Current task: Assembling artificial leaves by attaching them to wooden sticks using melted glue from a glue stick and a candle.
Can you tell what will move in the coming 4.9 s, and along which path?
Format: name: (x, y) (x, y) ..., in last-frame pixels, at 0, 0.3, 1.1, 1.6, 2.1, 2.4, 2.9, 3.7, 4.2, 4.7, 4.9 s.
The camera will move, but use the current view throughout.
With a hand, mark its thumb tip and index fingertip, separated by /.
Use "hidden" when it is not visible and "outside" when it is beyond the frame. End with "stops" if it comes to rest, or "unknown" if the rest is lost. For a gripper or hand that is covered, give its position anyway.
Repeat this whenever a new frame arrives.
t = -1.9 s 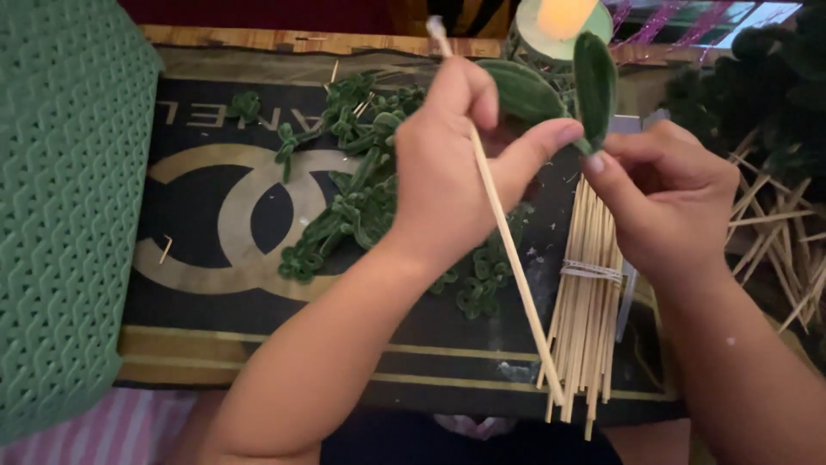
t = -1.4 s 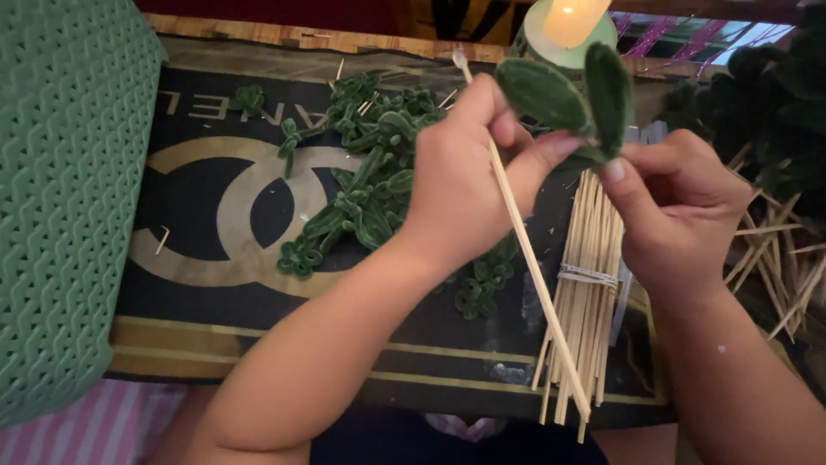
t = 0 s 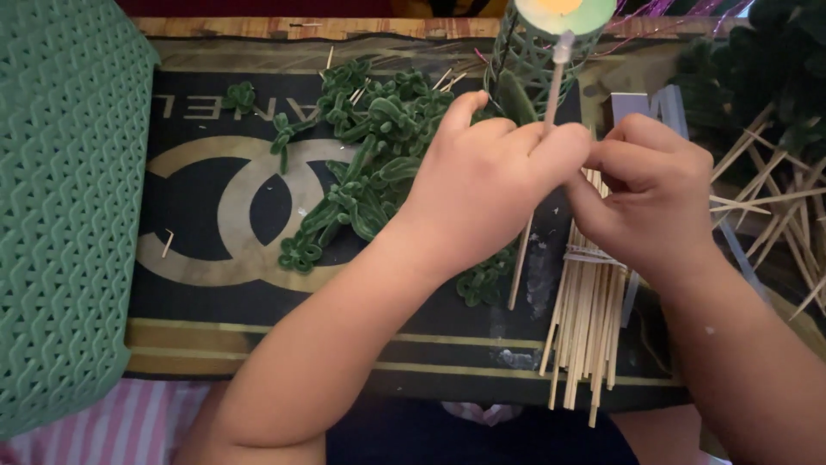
wooden skewer with glue-coated tip: (538, 174) (533, 169) (548, 178) (566, 190) (572, 191) (545, 175) (554, 176) (547, 167) (562, 172) (557, 181) (518, 193)
wooden stem with green leaves: (574, 161) (570, 157) (582, 168) (595, 174) (600, 185) (582, 157) (584, 166) (583, 152) (593, 159) (581, 160) (574, 155)
left hand: (531, 146)/(549, 157) (507, 152)/(541, 149) (546, 134)/(566, 155) (572, 152)/(568, 195) (567, 150)/(576, 191) (559, 140)/(559, 167) (567, 137)/(561, 179) (562, 118)/(557, 158) (574, 124)/(570, 170) (554, 142)/(574, 147) (501, 131)/(490, 114)
right hand: (571, 157)/(581, 178) (560, 156)/(609, 141) (569, 173)/(566, 162) (581, 193)/(575, 186) (572, 188)/(541, 191) (601, 132)/(578, 142) (576, 161)/(577, 153) (572, 149)/(572, 147) (588, 157)/(582, 173) (601, 166)/(592, 184) (572, 158)/(570, 159)

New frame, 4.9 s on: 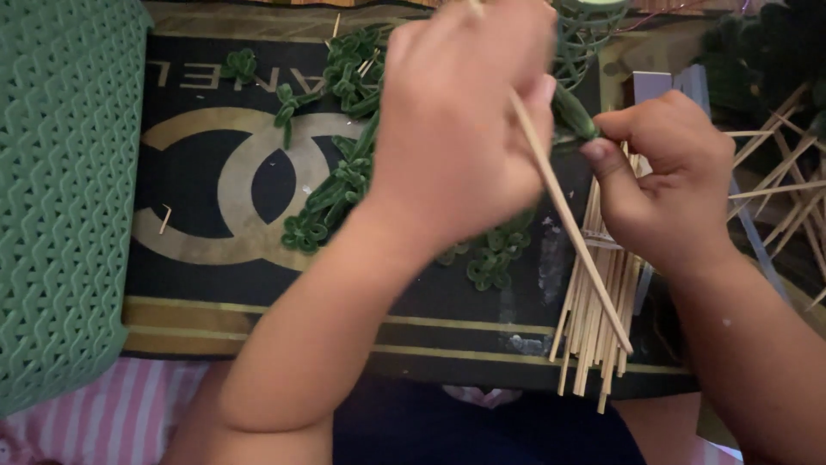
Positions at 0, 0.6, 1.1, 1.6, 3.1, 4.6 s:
wooden skewer with glue-coated tip: (547, 172) (559, 187) (540, 148) (478, 115) (480, 154) (483, 143)
wooden stem with green leaves: (596, 136) (582, 136) (575, 127) (640, 107) (601, 135) (604, 130)
left hand: (530, 104)/(523, 83) (549, 129)/(536, 108) (536, 96)/(498, 87) outside/(410, 32) (529, 100)/(498, 100) (552, 62)/(505, 78)
right hand: (594, 139)/(592, 140) (589, 138)/(593, 140) (577, 137)/(587, 111) (616, 113)/(628, 90) (605, 145)/(600, 160) (621, 141)/(586, 151)

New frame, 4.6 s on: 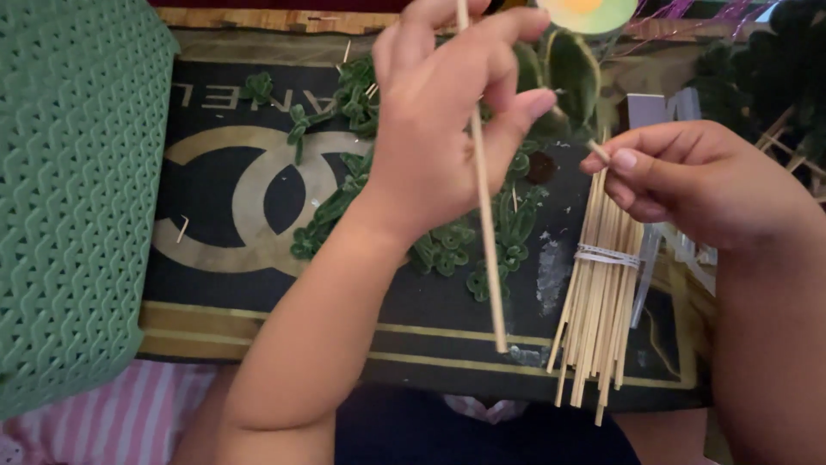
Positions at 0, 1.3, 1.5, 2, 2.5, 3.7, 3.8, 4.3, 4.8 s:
wooden skewer with glue-coated tip: (480, 161) (453, 92) (495, 77) (501, 57) (498, 63) stops
wooden stem with green leaves: (596, 150) (743, 70) (737, 74) (731, 74) stops
left hand: (542, 89)/(499, 104) (518, 37)/outside (558, 16)/(559, 11) (547, 34)/outside (543, 37)/outside stops
right hand: (615, 160)/(582, 169) (758, 52)/(738, 53) (753, 58)/(739, 56) (746, 60)/(732, 62) (740, 62)/(729, 65) stops

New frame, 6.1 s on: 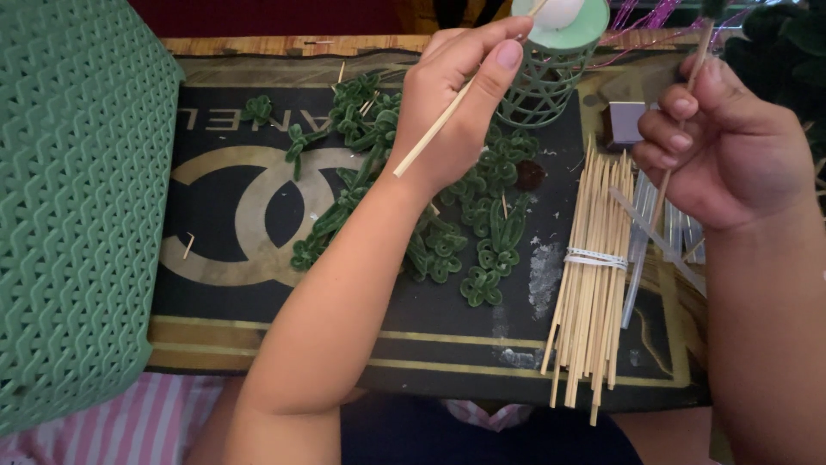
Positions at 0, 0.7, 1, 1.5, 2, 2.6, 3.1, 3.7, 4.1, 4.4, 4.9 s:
wooden skewer with glue-coated tip: (470, 85) (470, 86) (470, 85) (469, 86) (469, 87) (470, 88) (470, 85) (471, 85) (466, 84) (448, 90) (419, 152)
wooden stem with green leaves: (690, 84) (692, 85) (693, 85) (693, 86) (694, 86) (694, 87) (692, 85) (693, 85) (694, 86) (678, 84) (637, 83)
left hand: (509, 54)/(527, 22) (508, 55)/(527, 23) (508, 56)/(527, 23) (507, 55)/(528, 22) (508, 55)/(528, 22) (509, 57)/(528, 25) (508, 56)/(527, 22) (508, 57)/(529, 26) (502, 55)/(522, 25) (495, 51)/(495, 58) (521, 100)/(501, 115)
right hand: (701, 73)/(690, 73) (703, 71)/(692, 72) (705, 70)/(691, 72) (703, 71)/(696, 74) (705, 70)/(695, 71) (707, 67)/(697, 68) (715, 64)/(693, 71) (704, 95)/(688, 72) (714, 103)/(689, 70) (687, 107)/(672, 69) (637, 107)/(623, 101)

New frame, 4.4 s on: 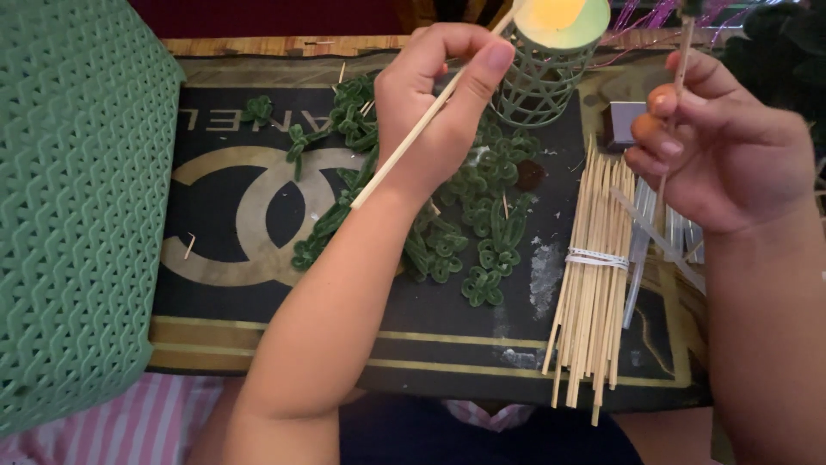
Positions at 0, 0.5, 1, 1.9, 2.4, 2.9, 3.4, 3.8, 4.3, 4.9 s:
wooden skewer with glue-coated tip: (449, 90) (420, 153) (440, 207) (502, 235) (507, 244) (521, 245) (496, 233) (445, 175) (421, 146) (341, 94)
wooden stem with green leaves: (679, 84) (638, 83) (595, 102) (590, 109) (600, 105) (596, 110) (597, 108) (607, 106) (599, 114) (610, 96)
left hand: (496, 52)/(496, 59) (523, 101)/(503, 116) (549, 130)/(520, 151) (563, 139)/(552, 162) (576, 149)/(553, 173) (572, 147)/(561, 174) (566, 140)/(549, 170) (552, 134)/(514, 141) (534, 121)/(493, 119) (397, 36)/(410, 44)
right hand: (689, 108)/(674, 69) (638, 108)/(625, 102) (600, 143)/(591, 136) (596, 145)/(596, 141) (606, 141)/(599, 140) (590, 135)/(599, 132) (600, 136)/(599, 132) (611, 145)/(599, 141) (603, 149)/(599, 143) (614, 137)/(609, 130)

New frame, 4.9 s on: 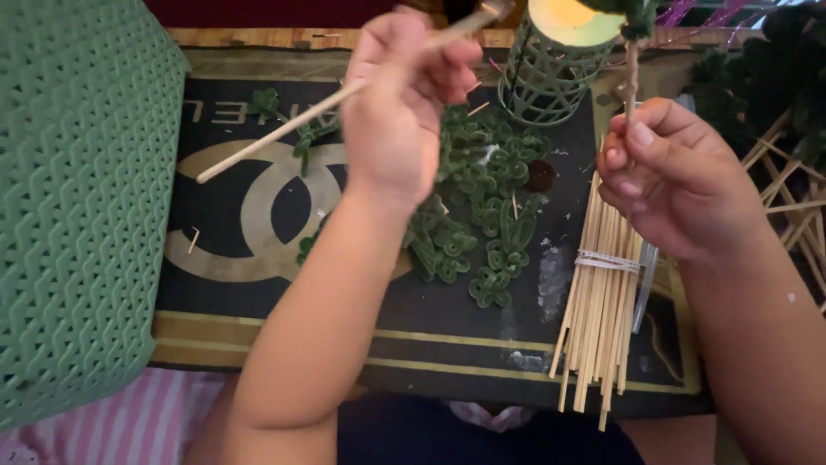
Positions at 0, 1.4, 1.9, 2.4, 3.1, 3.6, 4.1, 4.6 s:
wooden skewer with glue-coated tip: (355, 89) (371, 131) (495, 172) (512, 197) (435, 147) (374, 186) (279, 166) (450, 191)
wooden stem with green leaves: (631, 97) (638, 94) (638, 98) (662, 97) (643, 104) (599, 112) (584, 114) (545, 169)
single green chenille leaf: hidden (426, 77) (556, 137) (577, 133) (569, 172) (495, 184) (462, 176) (518, 174)
left hand: (415, 30)/(428, 39) (426, 99)/(402, 82) (528, 114)/(525, 142) (560, 136)/(549, 151) (558, 142)/(505, 118) (486, 170)/(438, 141) (424, 153)/(350, 127) (485, 146)/(487, 161)
right hand: (634, 139)/(629, 132) (637, 122)/(621, 112) (638, 131)/(612, 127) (601, 160)/(627, 124) (604, 189)/(616, 136) (592, 148)/(581, 146) (601, 141)/(586, 134) (569, 187)/(550, 163)

